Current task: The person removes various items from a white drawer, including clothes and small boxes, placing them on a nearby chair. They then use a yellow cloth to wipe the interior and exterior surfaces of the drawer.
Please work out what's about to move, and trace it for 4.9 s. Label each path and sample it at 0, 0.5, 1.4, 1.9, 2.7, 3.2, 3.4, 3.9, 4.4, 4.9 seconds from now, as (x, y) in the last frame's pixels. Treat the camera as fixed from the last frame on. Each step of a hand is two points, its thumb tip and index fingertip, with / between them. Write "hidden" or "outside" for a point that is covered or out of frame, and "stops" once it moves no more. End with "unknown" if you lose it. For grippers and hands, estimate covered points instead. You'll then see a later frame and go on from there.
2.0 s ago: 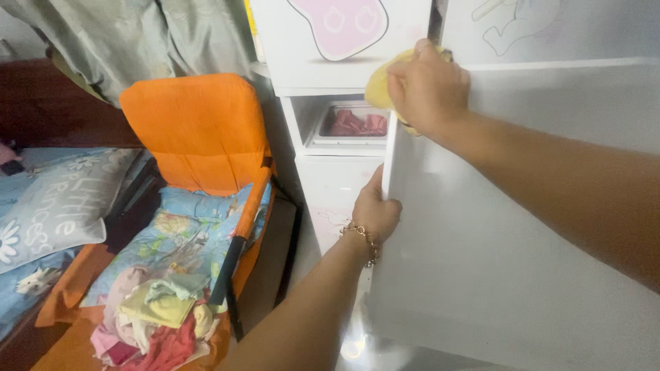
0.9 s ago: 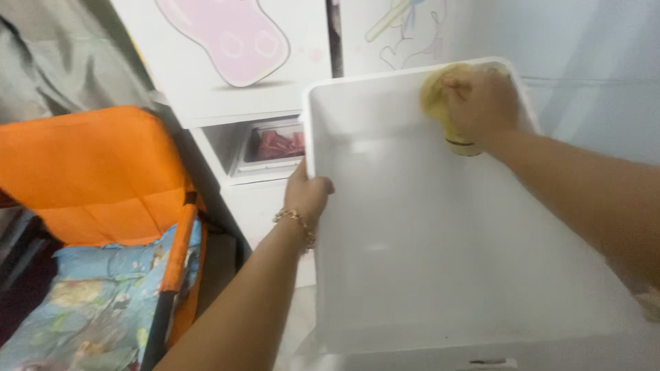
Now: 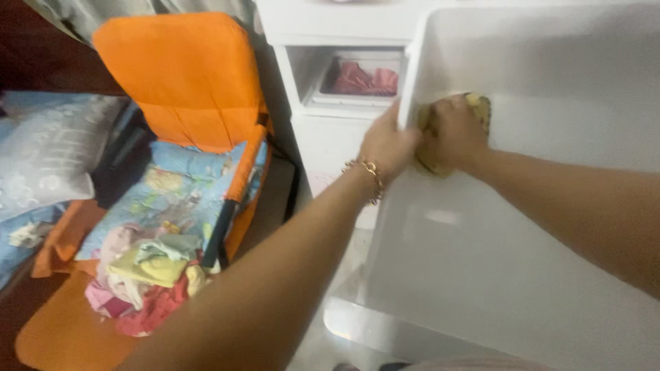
white plastic drawer: (536, 196) (536, 197) (535, 189) (539, 177) (540, 181) (545, 183) (545, 183) (545, 183) (545, 183) (520, 181)
yellow cloth with dark stripes: (449, 132) (452, 112) (467, 295) (444, 293) (486, 236) (502, 206) (511, 211) (500, 224) (474, 226) (490, 224)
left hand: (413, 132)/(413, 98) (418, 122)/(413, 98) (424, 123)/(416, 95) (415, 130)/(415, 90) (400, 251)/(401, 193) (508, 230)/(474, 192) (498, 187)/(472, 189) (503, 155)/(527, 152) (488, 146)/(503, 110) (391, 186)/(388, 138)
right hand: (425, 136)/(431, 129) (425, 143)/(433, 118) (450, 301)/(440, 297) (425, 299)/(445, 304) (505, 192)/(506, 195) (524, 160)/(505, 144) (552, 154)/(528, 153) (534, 158)/(525, 171) (519, 187)/(511, 199) (472, 198)/(480, 216)

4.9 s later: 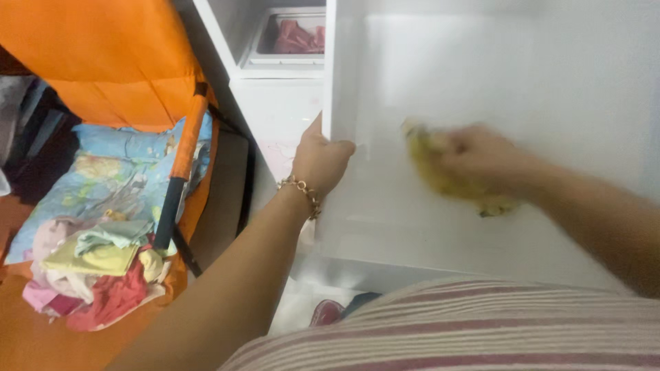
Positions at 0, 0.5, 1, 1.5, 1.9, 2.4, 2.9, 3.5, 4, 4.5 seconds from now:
white plastic drawer: (474, 129) (474, 123) (469, 128) (470, 131) (489, 134) (483, 137) (482, 141) (476, 144) (479, 146) (484, 140)
yellow cloth with dark stripes: (449, 175) (449, 196) (437, 210) (459, 205) (445, 206) (471, 223) (460, 217) (437, 223) (367, 221) (406, 224)
left hand: (348, 144)/(342, 95) (348, 145)/(354, 105) (351, 145)/(350, 95) (344, 145)/(350, 94) (370, 145)/(376, 93) (353, 146)/(361, 97) (356, 149)/(364, 102) (367, 137)/(365, 115) (372, 129)/(372, 108) (366, 145)/(363, 106)
right hand: (430, 150)/(440, 169) (385, 235)/(366, 228) (380, 200)/(384, 209) (424, 225)/(419, 213) (372, 232)/(369, 225) (460, 255)/(464, 251) (446, 252)/(448, 252) (434, 262)/(448, 264) (341, 249)/(344, 266) (377, 184)/(383, 190)

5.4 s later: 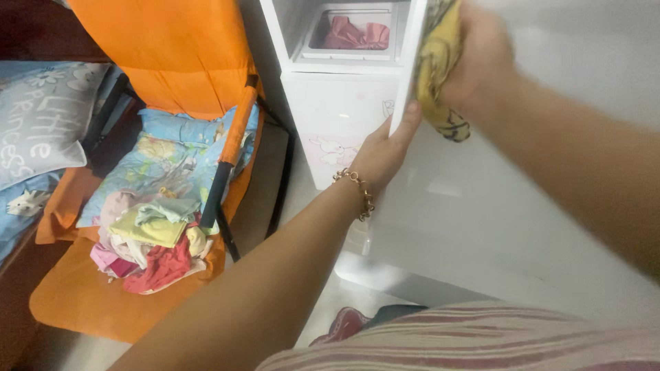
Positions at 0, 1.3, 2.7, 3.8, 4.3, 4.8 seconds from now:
white plastic drawer: (536, 149) (599, 138) (605, 121) (559, 163) (559, 161) (544, 161)
yellow cloth with dark stripes: (439, 67) (453, 183) (479, 94) (439, 234) (466, 218) (457, 215)
left hand: (414, 111)/(408, 113) (468, 32)/(441, 46) (464, 119)/(405, 85) (425, 147)/(415, 84) (421, 140)/(413, 80) (417, 142)/(407, 78)
right hand: (445, 29)/(414, 32) (487, 177)/(475, 143) (483, 68)/(500, 77) (392, 233)/(388, 235) (437, 180)/(427, 183) (399, 248)/(384, 247)

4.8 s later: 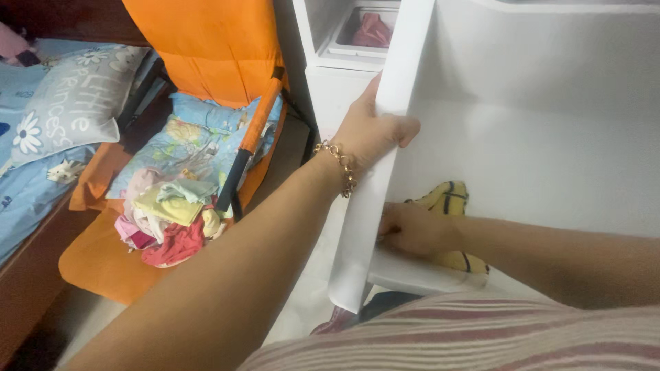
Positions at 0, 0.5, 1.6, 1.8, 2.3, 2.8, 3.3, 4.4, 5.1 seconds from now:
white plastic drawer: (526, 165) (538, 163) (541, 173) (543, 170) (552, 175) (549, 175) (558, 181) (562, 176) (565, 161)
yellow cloth with dark stripes: (445, 216) (447, 207) (462, 211) (483, 233) (510, 204) (574, 188) (550, 198) (429, 155) (416, 66)
left hand: (407, 136)/(407, 76) (406, 143)/(405, 96) (418, 143)/(412, 90) (416, 142)/(412, 91) (425, 140)/(421, 84) (419, 145)/(415, 82) (428, 129)/(391, 38) (406, 66)/(406, 53) (424, 151)/(396, 80)
right hand: (386, 242)/(372, 239) (396, 251)/(383, 246) (435, 154)/(430, 133) (433, 243)/(415, 228) (482, 154)/(496, 129) (566, 174)/(585, 145) (535, 141)/(548, 112) (429, 120)/(430, 109) (404, 111)/(392, 90)

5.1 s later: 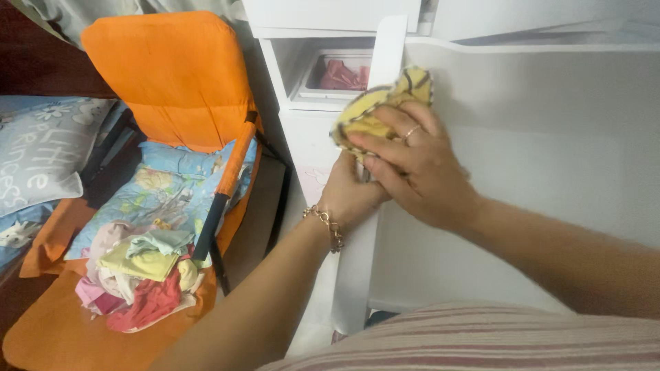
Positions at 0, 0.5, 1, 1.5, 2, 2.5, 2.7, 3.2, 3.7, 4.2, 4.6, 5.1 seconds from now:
white plastic drawer: (521, 185) (522, 182) (507, 174) (491, 166) (492, 165) (486, 164) (488, 167) (485, 178) (474, 181) (451, 191) (473, 192) (474, 180)
yellow cloth with dark stripes: (382, 111) (367, 105) (346, 174) (382, 102) (344, 158) (309, 161) (370, 119) (365, 138) (430, 149) (416, 242) (423, 205) (471, 186)
left hand: (398, 184)/(366, 121) (391, 185)/(361, 121) (339, 174)/(372, 181) (345, 236)/(327, 187) (319, 224)/(293, 183) (314, 200)/(297, 173) (328, 211)/(305, 170) (365, 191)/(335, 131) (364, 196)/(331, 128) (369, 199)/(332, 133) (368, 202)/(333, 134) (370, 197)/(334, 131)
right hand: (375, 150)/(362, 132) (376, 135)/(360, 123) (369, 198)/(350, 183) (383, 52)/(377, 48) (359, 120)/(352, 120) (326, 149)/(314, 146) (359, 65)/(351, 53) (377, 34)/(374, 52) (397, 98)/(403, 104) (374, 222)/(377, 205) (389, 189)/(392, 161) (447, 163)/(451, 141)

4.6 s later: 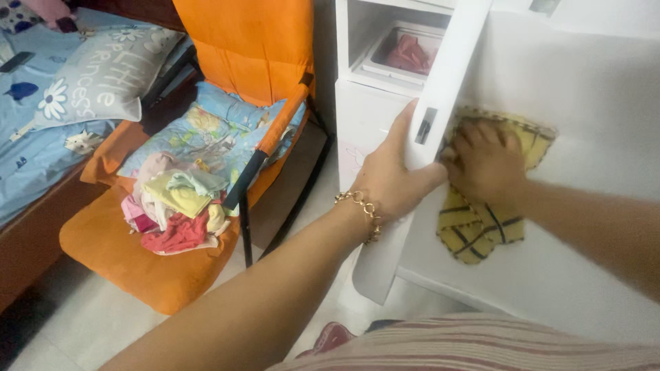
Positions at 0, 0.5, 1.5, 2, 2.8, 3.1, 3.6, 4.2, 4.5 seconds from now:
white plastic drawer: (557, 185) (560, 174) (601, 192) (546, 162) (551, 129) (555, 104) (573, 93) (559, 96) (573, 98)
yellow cloth with dark stripes: (490, 191) (543, 185) (539, 173) (485, 176) (542, 230) (550, 197) (482, 160) (414, 146) (414, 146)
left hand: (436, 172)/(414, 97) (437, 169)/(414, 95) (471, 117)/(459, 33) (537, 147)/(497, 122) (630, 267)/(632, 263) (623, 238)/(618, 241) (528, 186)/(512, 189) (451, 87)/(465, 39) (395, 122)/(380, 105)
right hand: (444, 172)/(453, 145) (512, 161)/(523, 139) outside outside outside outside outside outside outside

